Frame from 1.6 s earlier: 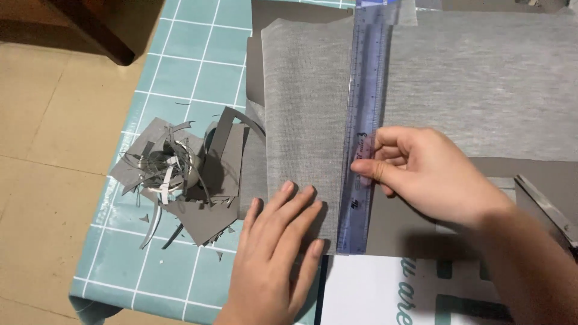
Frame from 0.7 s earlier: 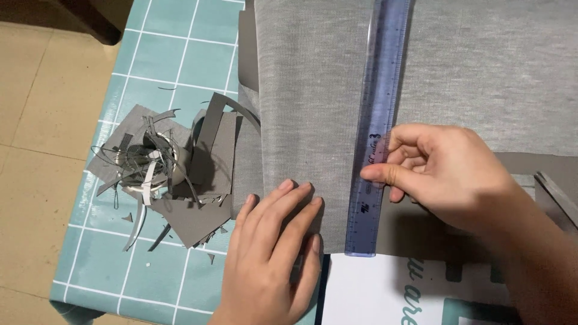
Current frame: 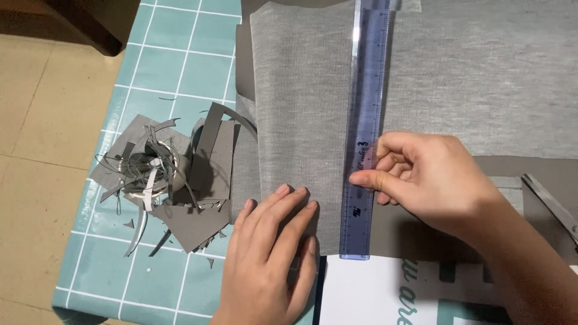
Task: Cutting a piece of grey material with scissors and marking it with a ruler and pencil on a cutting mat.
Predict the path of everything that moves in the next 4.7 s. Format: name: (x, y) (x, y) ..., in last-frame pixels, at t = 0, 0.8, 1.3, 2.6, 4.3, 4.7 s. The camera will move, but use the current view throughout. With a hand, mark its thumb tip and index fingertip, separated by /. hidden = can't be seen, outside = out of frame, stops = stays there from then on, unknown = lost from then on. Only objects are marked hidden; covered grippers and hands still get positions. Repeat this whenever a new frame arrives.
left hand: (308, 240)/(315, 209) (309, 241)/(315, 210) (310, 241)/(315, 209) (364, 292)/(380, 264) (385, 288)/(373, 253) (376, 293)/(373, 259)

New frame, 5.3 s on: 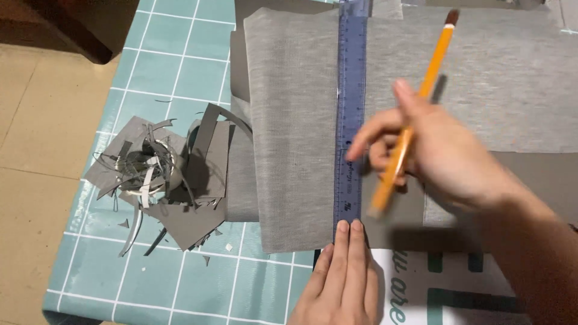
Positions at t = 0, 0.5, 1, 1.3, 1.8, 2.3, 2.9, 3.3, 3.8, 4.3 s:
blue transparent ruler: (350, 122) (351, 115) (352, 117) (353, 118) (352, 118) (353, 119) (352, 119) (353, 121) (368, 138) (396, 159)
orange pencil: (415, 113) (433, 159) (440, 144) (439, 152) (442, 158) (442, 158) (447, 162) (461, 130) (558, 210) (527, 271)
left hand: (370, 264)/(367, 257) (366, 260)/(364, 241) (366, 254)/(359, 222) (361, 252)/(356, 220) (360, 253)/(357, 219) (364, 253)/(356, 222) (365, 257)/(361, 229) (370, 263)/(367, 252) (347, 285)/(370, 273) outside/(374, 299)
right hand: (402, 89)/(358, 161) (317, 184)/(348, 174) (332, 168)/(375, 184) (335, 171)/(374, 182) (337, 174)/(373, 186) (327, 170)/(368, 192) (337, 181)/(372, 192) (357, 161)/(378, 186) (449, 142)/(432, 176) (423, 197)/(439, 216)

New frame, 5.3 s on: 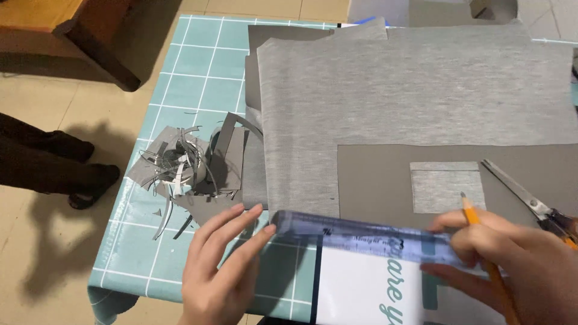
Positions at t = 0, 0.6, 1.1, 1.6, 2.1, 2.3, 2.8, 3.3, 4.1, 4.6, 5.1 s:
blue transparent ruler: (379, 239) (378, 199) (323, 252) (379, 222) (390, 209) (388, 206) (380, 204) (390, 213) (544, 197) outside outside
orange pencil: (490, 264) (469, 249) (427, 273) (476, 244) (444, 232) (443, 227) (443, 221) (445, 229) outside outside outside
orange-handled scissors: (542, 213) (542, 213) (542, 213) (542, 213) (542, 213) (542, 213) (542, 213) (542, 213) outside outside outside
small light grey fabric square: (446, 187) (446, 187) (446, 187) (446, 187) (446, 187) (446, 187) (446, 187) (446, 187) (446, 187) (466, 213) outside
left hand: (244, 247)/(270, 230) (280, 225)/(274, 206) (281, 241)/(279, 233) (282, 235)/(276, 218) (332, 250)/(337, 214) (326, 245)/(337, 212) (312, 242)/(328, 211) (319, 243)/(318, 223) (403, 230)/(392, 188) (483, 215)/(475, 199) outside
right hand: (434, 269)/(472, 261) (421, 239)/(449, 242) (392, 268)/(428, 282) (425, 215)/(473, 226) (399, 211)/(444, 212) (397, 206)/(443, 209) (392, 224)/(440, 213) (399, 228)/(433, 214) (554, 245)/outside outside outside

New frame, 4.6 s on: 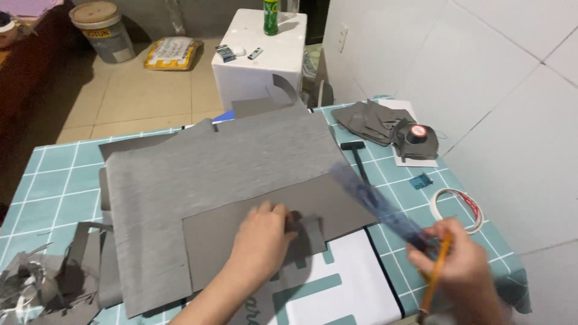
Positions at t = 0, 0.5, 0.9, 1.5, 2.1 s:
blue transparent ruler: (384, 209) (414, 195) (402, 194) (292, 195) (431, 188)
orange pencil: (435, 275) (449, 255) (426, 242) (338, 269) (436, 254)
orange-handled scissors: (386, 228) (422, 227) stops
small light grey fabric square: (305, 237) (401, 222) (401, 222) (401, 222) hidden
left hand: (296, 235)/(289, 226) (351, 188)/(351, 176) (86, 284)/(97, 267) (179, 291)/(171, 267) (387, 215)/(386, 206)
right hand: (412, 254)/(432, 240) (433, 237)/(463, 231) (414, 218)/(446, 220) (323, 235)/(328, 221) (416, 232)/(443, 239)

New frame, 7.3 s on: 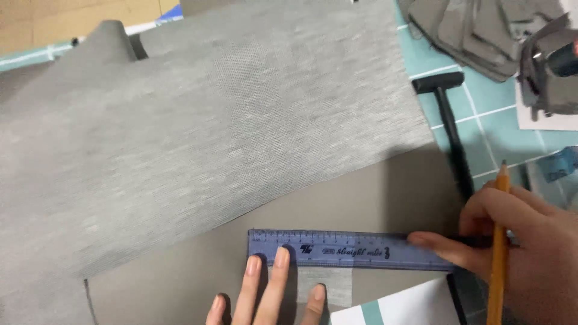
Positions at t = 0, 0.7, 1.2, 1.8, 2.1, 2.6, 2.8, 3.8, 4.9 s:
blue transparent ruler: (397, 251) outside (488, 219) outside (238, 316) outside outside outside outside
orange pencil: (499, 257) hidden hidden outside outside outside outside outside (277, 324)
small light grey fabric square: (325, 285) outside hidden hidden hidden hidden hidden hidden hidden
left hand: (322, 297)/(317, 278) outside outside outside outside outside outside outside outside
right hand: (419, 240)/(478, 240) (540, 112)/(528, 107) unknown

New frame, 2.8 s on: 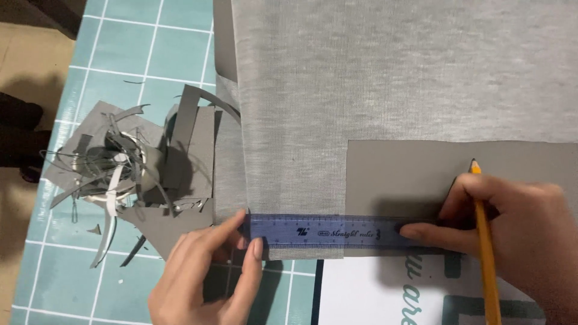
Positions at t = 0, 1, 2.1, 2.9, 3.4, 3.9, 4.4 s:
orange pencil: (487, 253) (471, 247) (468, 244) (474, 242) stops
left hand: (253, 235)/(242, 213) (246, 238)/(239, 217) (247, 234)/(240, 226) (249, 236)/(242, 219) stops
right hand: (410, 233)/(455, 227) (400, 228)/(458, 226) stops

